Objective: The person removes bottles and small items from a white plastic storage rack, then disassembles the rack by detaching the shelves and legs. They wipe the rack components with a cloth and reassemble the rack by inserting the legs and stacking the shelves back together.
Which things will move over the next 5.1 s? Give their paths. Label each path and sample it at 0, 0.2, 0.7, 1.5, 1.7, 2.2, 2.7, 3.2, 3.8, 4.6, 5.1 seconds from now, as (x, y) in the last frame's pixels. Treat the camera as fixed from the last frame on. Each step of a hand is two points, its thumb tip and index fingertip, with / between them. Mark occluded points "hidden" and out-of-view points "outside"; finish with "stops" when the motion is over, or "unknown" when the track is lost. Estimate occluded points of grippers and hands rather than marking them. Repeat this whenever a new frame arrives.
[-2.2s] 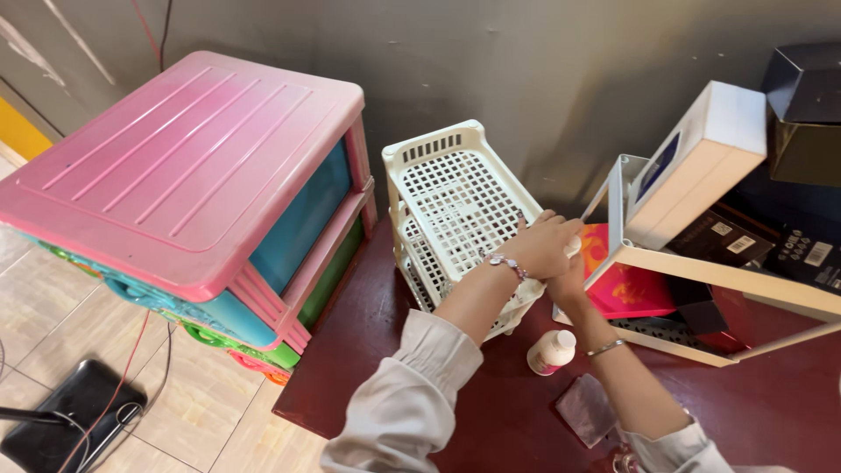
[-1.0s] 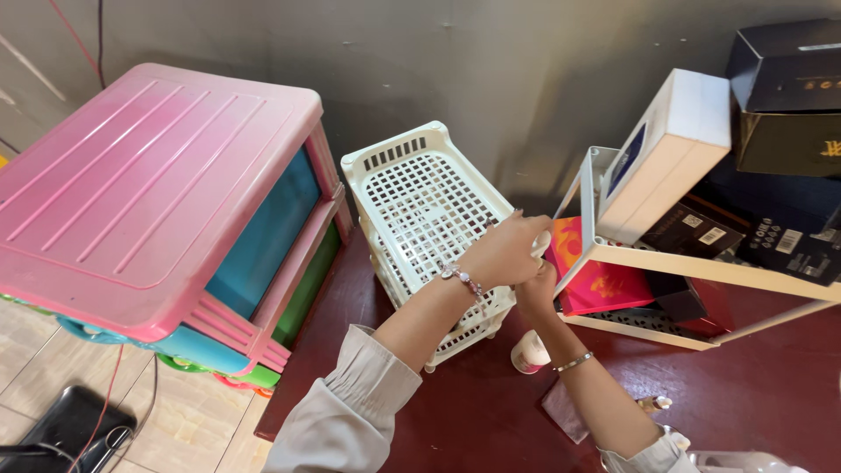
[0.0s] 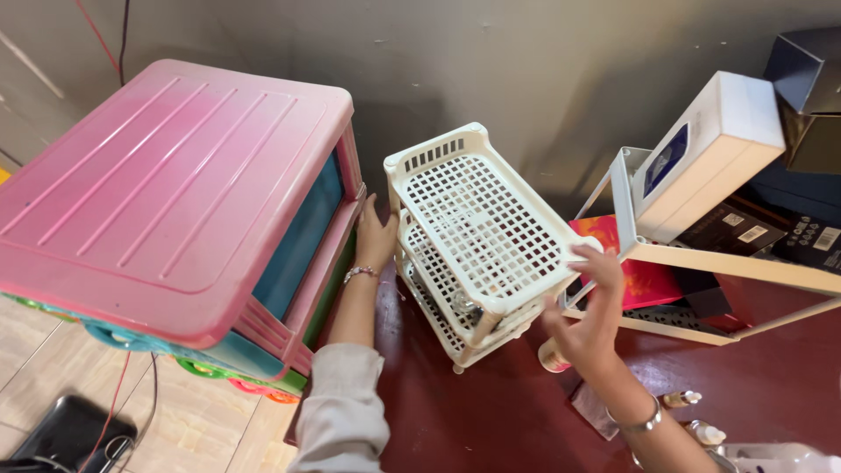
white perforated shelf tray: (486, 221) (485, 224) (471, 233) (502, 284) (523, 291) (526, 293) (508, 292) (511, 291) (507, 290) (515, 285) (516, 296)
white plastic tiered rack: (449, 289) (404, 278) (320, 275) (280, 323) (342, 331) (384, 335) (392, 323) (387, 320) (363, 311) (374, 309) (359, 310)
left hand: (395, 213)/(374, 193) (403, 206)/(394, 198) (380, 238)/(378, 235) (403, 259)/(401, 230) (438, 217)/(438, 203) (463, 211)/(474, 218) (479, 227)/(477, 238) (480, 228)/(473, 240) (468, 219)/(464, 237) (477, 224)/(468, 245) (466, 217)/(465, 232)
right hand: (547, 295)/(574, 259) (456, 307)/(481, 257) (483, 321)/(471, 278) (440, 314)/(415, 268) (422, 309)/(418, 255) (421, 191)/(462, 199) (427, 197)/(452, 205) (430, 197)/(450, 198) (426, 193)/(440, 192) (435, 193)/(443, 189) (440, 189)/(451, 188)

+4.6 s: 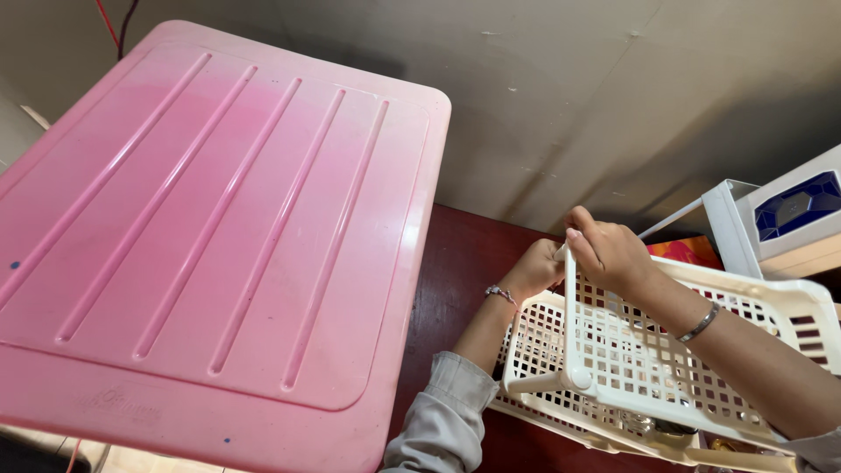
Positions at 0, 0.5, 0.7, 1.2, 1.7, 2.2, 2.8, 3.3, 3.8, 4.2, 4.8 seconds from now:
white perforated shelf tray: (696, 352) (696, 364) (689, 361) (713, 349) (706, 357) (696, 354) (707, 359) (706, 360) (709, 365) (701, 368) (695, 364)
white plastic tiered rack: (572, 394) (585, 410) (588, 411) (587, 400) (593, 409) (596, 399) (583, 411) (572, 406) stops
left hand: (582, 256)/(566, 277) (581, 253)/(572, 266) (582, 251)/(569, 265) (588, 267)/(574, 277) (585, 249)/(573, 267) (575, 270)/(562, 246) (599, 393)/(586, 365) (591, 403)/(589, 396) (586, 394)/(578, 386) (586, 392)/(574, 386) (582, 391)/(571, 381)
right hand: (572, 232)/(571, 224) (579, 228)/(582, 224) (584, 227)/(587, 221) (577, 230)/(570, 226) (584, 223)/(580, 226) (585, 232)/(581, 229) (586, 416)/(550, 335) (602, 417)/(574, 348) (579, 417)/(578, 357) (565, 399)/(573, 372) (566, 395)/(568, 369)

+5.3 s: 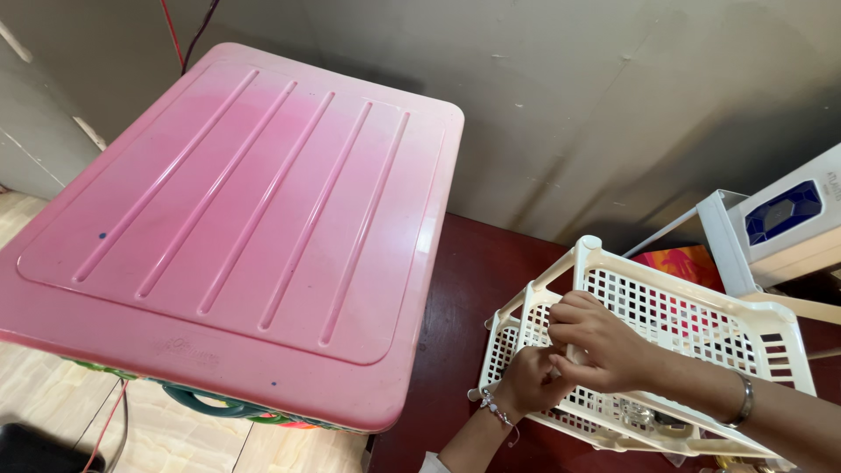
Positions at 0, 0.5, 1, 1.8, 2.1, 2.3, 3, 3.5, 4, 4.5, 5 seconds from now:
white perforated shelf tray: (686, 342) (684, 346) (691, 354) (703, 344) (689, 339) (692, 344) (786, 301) (803, 341) (832, 360) outside outside
white plastic tiered rack: (591, 401) (589, 401) (585, 397) (598, 387) (586, 375) (584, 373) (605, 368) (579, 363) stops
left hand: (580, 374)/(567, 373) (574, 368)/(562, 365) (577, 353)/(566, 347) (585, 370)/(576, 371) (560, 289)/(554, 261) (595, 266)/(589, 257) (593, 259)/(583, 267) (700, 268)/(686, 231) (722, 312)/(709, 285) outside outside
right hand: (560, 365)/(570, 349) (542, 346)/(563, 352) (547, 333)/(559, 340) (576, 323)/(588, 321) (589, 233)/(596, 226) (573, 245)/(608, 255) (677, 202)/(695, 203) (681, 236)/(698, 216) (734, 268)/(739, 235) outside outside

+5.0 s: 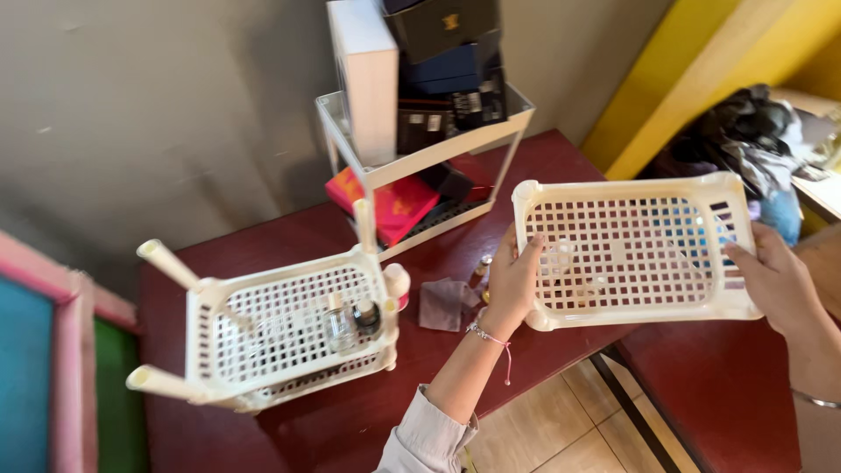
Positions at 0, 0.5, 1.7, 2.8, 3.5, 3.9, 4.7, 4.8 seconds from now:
white perforated shelf tray: (633, 252) (659, 246) (580, 259) (578, 251) stops
dark bottle with beige cap: (367, 317) (367, 317) (367, 317) (367, 317) (367, 317) (367, 317) (321, 330) (321, 326)
left hand: (540, 237)/(537, 220) (591, 223)/(583, 209) (536, 235)/(521, 217) (491, 259)/(478, 220) (379, 328)/(358, 293) (341, 331)/(299, 327) (296, 328)/(297, 311) (285, 341)/(297, 316)
right hand: (726, 242)/(738, 226) (730, 279)/(725, 275) (638, 285)/(661, 279) (522, 265)/(540, 225) (389, 318)/(371, 290) (327, 355)/(318, 329) (321, 354)/(315, 310) (324, 353)/(325, 303)

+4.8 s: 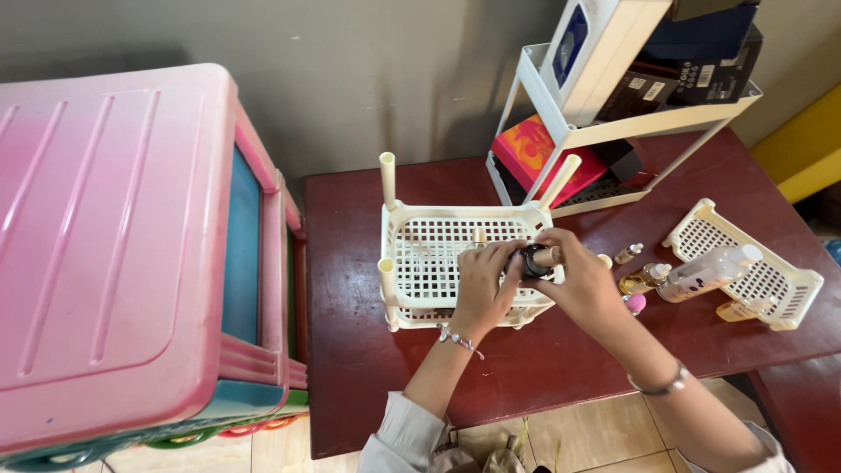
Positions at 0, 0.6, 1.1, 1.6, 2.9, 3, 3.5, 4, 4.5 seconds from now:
dark bottle with beige cap: (539, 259) (770, 339) (692, 339) (676, 334) (695, 321) stops
clear glass perfume bottle: (480, 240) (480, 240) (480, 240) (480, 240) (480, 240) (480, 240) (515, 260) (564, 313) (697, 365)
left hand: (517, 261)/(521, 244) (760, 353)/(762, 307) (684, 349)/(680, 322) (668, 345)/(664, 319) (571, 268)/(567, 232) (533, 270)/(521, 240) (501, 274)/(504, 264) (570, 326)/(554, 292) (685, 374)/(694, 343)
right hand: (533, 285)/(546, 239) (762, 370)/(772, 336) (695, 353)/(700, 332) (677, 350)/(680, 330) (605, 275)/(619, 261) (555, 287)/(562, 262) (506, 275)/(531, 249) (556, 352)/(576, 305) (693, 389)/(704, 357)

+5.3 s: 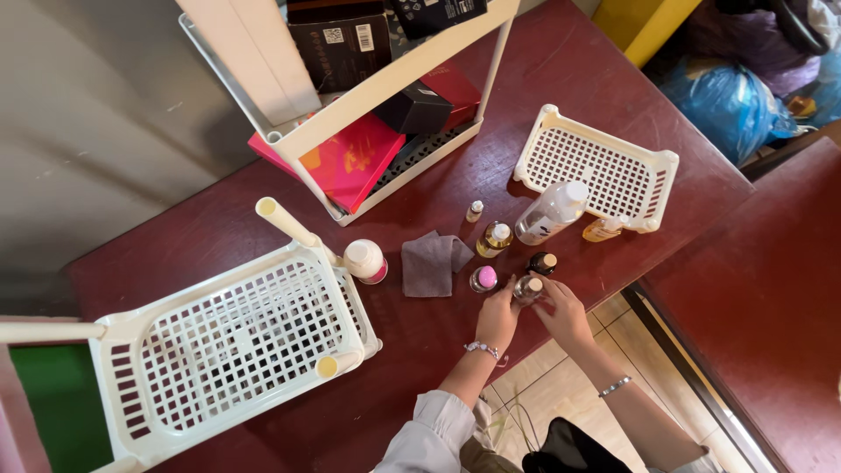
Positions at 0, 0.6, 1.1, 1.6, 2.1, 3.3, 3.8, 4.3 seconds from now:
cream plastic rack leg: (338, 364) (338, 364) (338, 364) (368, 330) (359, 342) (319, 355) (342, 348) (424, 287)
left hand: (519, 301)/(516, 275) (508, 339)/(502, 316) (373, 365)/(345, 316) (394, 338)/(387, 286) (403, 340)/(391, 292) (400, 339)/(387, 289) (399, 339)/(389, 290) (396, 348)/(388, 291)
right hand: (534, 308)/(533, 272) (528, 330)/(561, 278) (372, 354)/(383, 304) (387, 307)/(403, 327) (385, 303)/(405, 329) (363, 314)/(395, 337) (392, 289)/(407, 328) (539, 250)/(484, 260)

